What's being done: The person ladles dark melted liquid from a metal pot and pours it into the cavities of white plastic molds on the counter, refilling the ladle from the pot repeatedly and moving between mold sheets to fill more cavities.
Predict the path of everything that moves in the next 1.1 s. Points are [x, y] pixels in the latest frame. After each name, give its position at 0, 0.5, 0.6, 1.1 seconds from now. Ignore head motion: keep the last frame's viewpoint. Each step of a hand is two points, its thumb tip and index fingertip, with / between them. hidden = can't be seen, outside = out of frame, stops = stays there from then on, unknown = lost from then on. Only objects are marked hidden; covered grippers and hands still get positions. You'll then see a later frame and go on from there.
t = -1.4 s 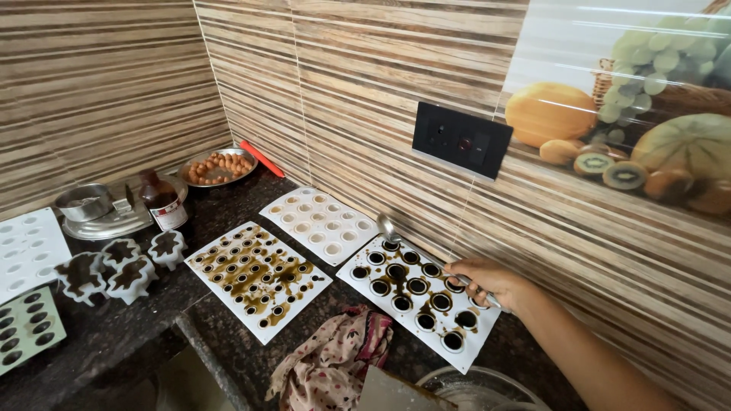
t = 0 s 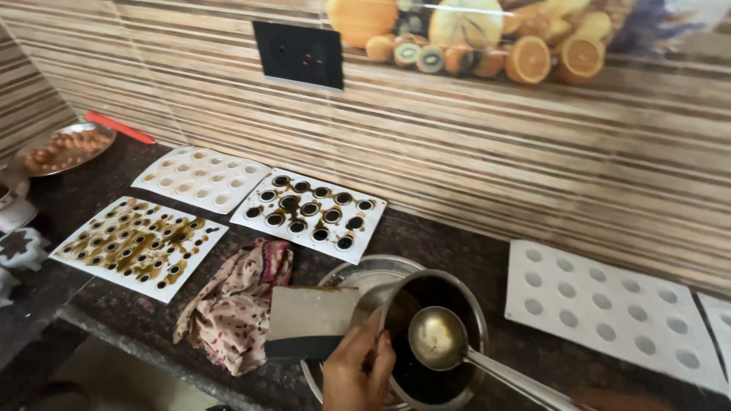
steel ladle: [474, 358] [501, 390] [501, 388] [515, 407]
steel pot: [423, 336] [450, 361] [447, 362] [457, 365]
left hand: [385, 339]/[381, 304] [420, 367]/[423, 333] [419, 376]/[424, 333] [454, 398]/[466, 360]
right hand: [641, 410]/[630, 388] outside/[541, 404] outside/[542, 406] outside

